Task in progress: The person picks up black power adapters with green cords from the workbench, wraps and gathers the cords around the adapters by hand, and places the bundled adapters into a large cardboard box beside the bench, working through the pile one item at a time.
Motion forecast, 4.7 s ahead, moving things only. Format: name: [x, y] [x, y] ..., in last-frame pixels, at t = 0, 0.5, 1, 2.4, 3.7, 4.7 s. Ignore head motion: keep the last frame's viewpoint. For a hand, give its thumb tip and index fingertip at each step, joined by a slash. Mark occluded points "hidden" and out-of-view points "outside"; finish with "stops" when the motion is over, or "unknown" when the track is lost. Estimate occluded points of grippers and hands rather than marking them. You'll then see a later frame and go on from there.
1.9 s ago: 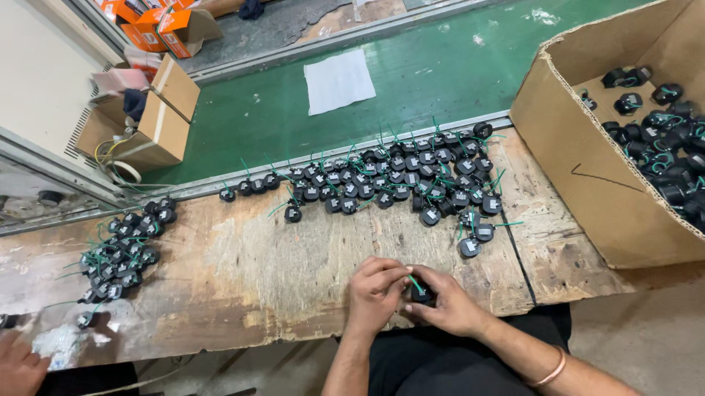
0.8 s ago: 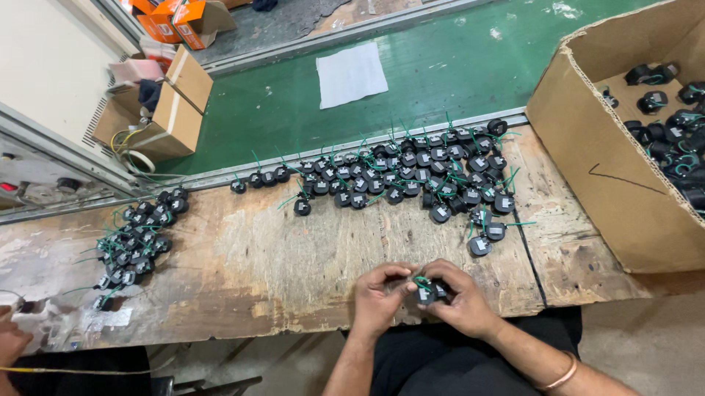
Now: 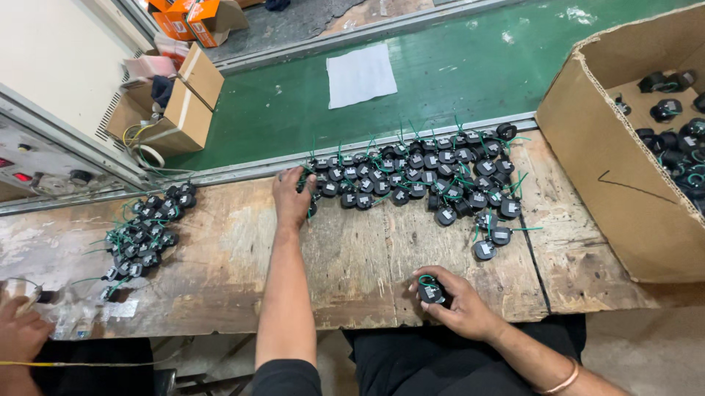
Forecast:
bunch of black adapters with green cords: [431, 291] [418, 309] [426, 322] [449, 294] [442, 298] [453, 298]
left hand: [324, 160]/[307, 147] [392, 244]/[363, 218] [357, 184]/[333, 162] [318, 244]/[316, 229] [359, 234]/[336, 215] [439, 295]/[426, 284]
right hand: [421, 304]/[410, 272] [408, 320]/[396, 289] [417, 336]/[401, 301] [422, 302]/[417, 292] [409, 314]/[426, 297] [427, 309]/[425, 277]

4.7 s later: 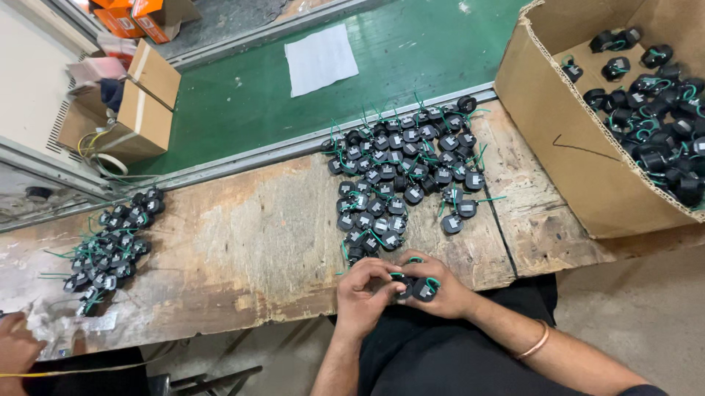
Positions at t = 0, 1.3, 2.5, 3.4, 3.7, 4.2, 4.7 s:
bunch of black adapters with green cords: [414, 287] [450, 268] [463, 263] [489, 268] [483, 266] [469, 269] [474, 281]
left hand: [402, 286]/[388, 277] [419, 278]/[423, 268] [437, 253]/[434, 245] [426, 255]/[422, 237] [423, 246]/[425, 238] [449, 250]/[454, 240] [470, 279]/[448, 280]
right hand: [390, 303]/[384, 271] [435, 277]/[421, 245] [453, 274]/[443, 233] [485, 270]/[462, 233] [474, 269]/[455, 225] [460, 274]/[437, 225] [474, 292]/[445, 240]

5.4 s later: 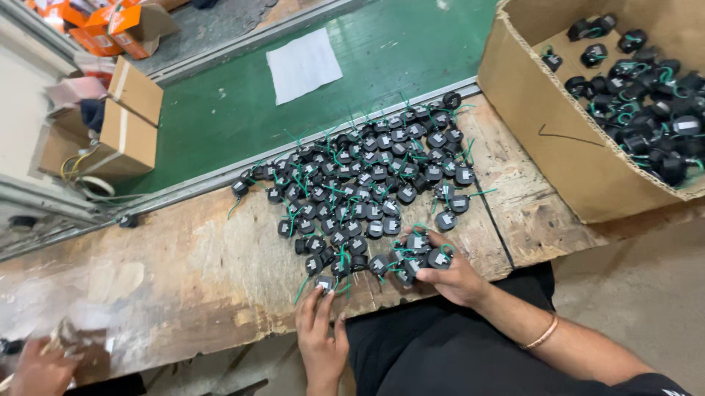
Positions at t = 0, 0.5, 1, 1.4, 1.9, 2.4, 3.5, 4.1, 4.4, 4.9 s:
bunch of black adapters with green cords: [420, 256] [646, 189] hidden hidden hidden hidden hidden hidden hidden hidden
bunch of black adapters with green cords: [325, 284] [321, 284] [315, 302] [413, 291] [409, 302] [408, 297] [411, 291] [416, 280] [412, 291] [417, 282]
left hand: [339, 313]/[328, 292] [323, 295]/[315, 288] [310, 302]/[306, 295] [399, 282]/[399, 275] [364, 296]/[352, 291] [335, 294]/[339, 273] [402, 282]/[405, 273] [332, 283]/[323, 280] [316, 268]/[296, 255] [297, 265]/[282, 258]
right hand: [411, 272]/[399, 224] [590, 201]/[657, 150] [528, 227]/[546, 201] [394, 314]/[385, 288] [395, 318]/[390, 297] [394, 305]/[382, 297] [389, 310]/[381, 276] [394, 296]/[394, 276] [397, 303]/[383, 289] [395, 292]/[388, 288]

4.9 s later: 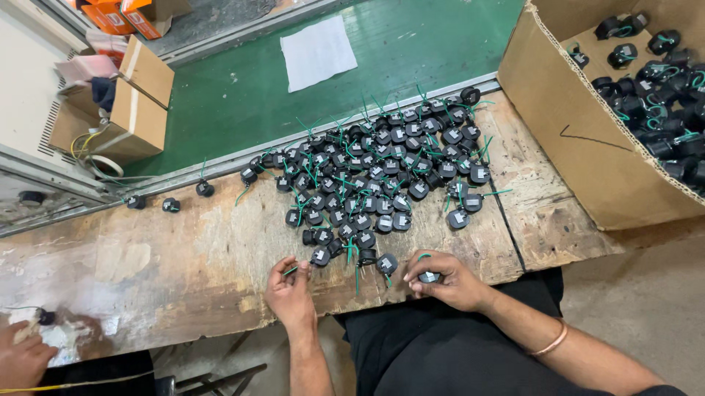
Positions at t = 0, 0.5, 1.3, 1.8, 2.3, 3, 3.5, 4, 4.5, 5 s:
bunch of black adapters with green cords: [428, 277] [415, 291] [426, 294] [434, 288] [437, 283] [433, 295] [432, 301] [438, 264] [436, 268] [430, 268]
black adapter with green cord: [367, 256] [367, 256] [367, 256] [367, 256] [367, 256] [367, 256] [367, 256] [367, 256] [370, 275] [347, 273]
left hand: [305, 254]/[291, 246] [411, 277]/[411, 266] [422, 287]/[409, 283] [332, 266]/[329, 245] [321, 254]/[317, 246] [414, 289]/[418, 284] [422, 290]/[401, 283] [362, 283]/[362, 262] [371, 281]/[361, 270] [336, 272]/[323, 260]
right hand: [403, 286]/[397, 282] [395, 314]/[383, 269] [395, 315]/[389, 279] [401, 312]/[411, 292] [406, 304]/[408, 285] [406, 319]/[396, 290] [405, 317]/[400, 292] [427, 268]/[406, 249] [426, 277]/[405, 250] [419, 273]/[401, 245]

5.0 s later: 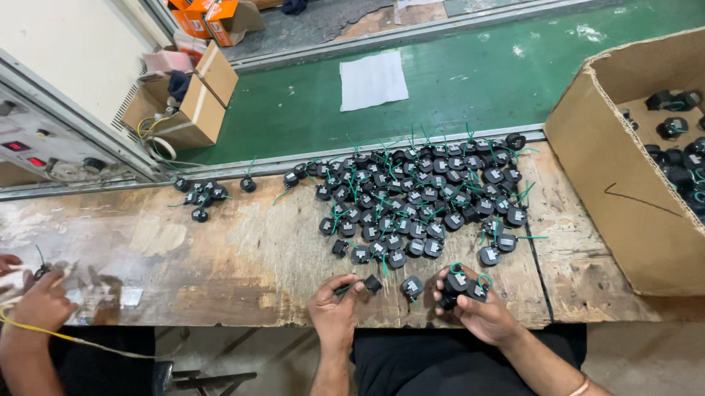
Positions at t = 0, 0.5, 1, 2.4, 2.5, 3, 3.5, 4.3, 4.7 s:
bunch of black adapters with green cords: [462, 289] [462, 290] [456, 305] [473, 302] [470, 302] [464, 309] [459, 305] [463, 306] [469, 301]
black adapter with green cord: [372, 284] [446, 300] hidden hidden hidden hidden hidden hidden hidden
black adapter with green cord: [339, 249] [339, 249] [339, 249] [339, 249] [339, 249] [339, 249] [339, 249] [409, 325] [454, 304]
left hand: [363, 280]/[352, 267] [446, 282]/[441, 268] [447, 304]/[429, 300] [437, 315]/[443, 305] [439, 321]/[441, 312] [430, 320]/[420, 311] [360, 284]/[356, 263] [417, 305]/[423, 298] [451, 293]/[457, 281]
right hand: [451, 292]/[434, 263] [445, 290]/[432, 254] [437, 313]/[427, 281] [462, 314]/[453, 272] [464, 316]/[454, 275] [463, 325]/[451, 284] [462, 309]/[446, 274] [467, 313]/[440, 266] [464, 306]/[443, 257]

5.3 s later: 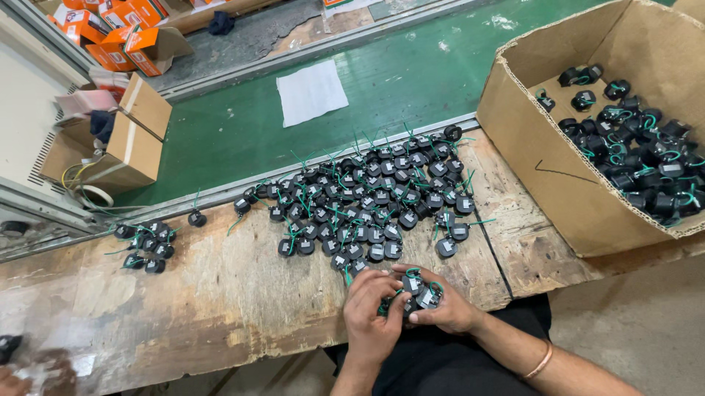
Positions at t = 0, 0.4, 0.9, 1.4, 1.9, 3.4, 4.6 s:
bunch of black adapters with green cords: [414, 295] [410, 292] [411, 296] [412, 296] [416, 308] [413, 297] [646, 123]
black adapter with green cord: [340, 262] [340, 262] [340, 262] [332, 280] [405, 299] hidden hidden
left hand: [404, 295]/[390, 295] [318, 280]/[296, 259] [348, 286]/[338, 252] [323, 281]/[317, 274] [400, 282]/[402, 280] [377, 282]/[360, 268] [318, 264]/[286, 236]
right hand: [402, 319]/[383, 259] [419, 303]/[396, 254] [422, 308]/[396, 259] [427, 308]/[397, 258] [425, 320]/[386, 269] [416, 313]/[392, 255] [689, 118]/[658, 100]

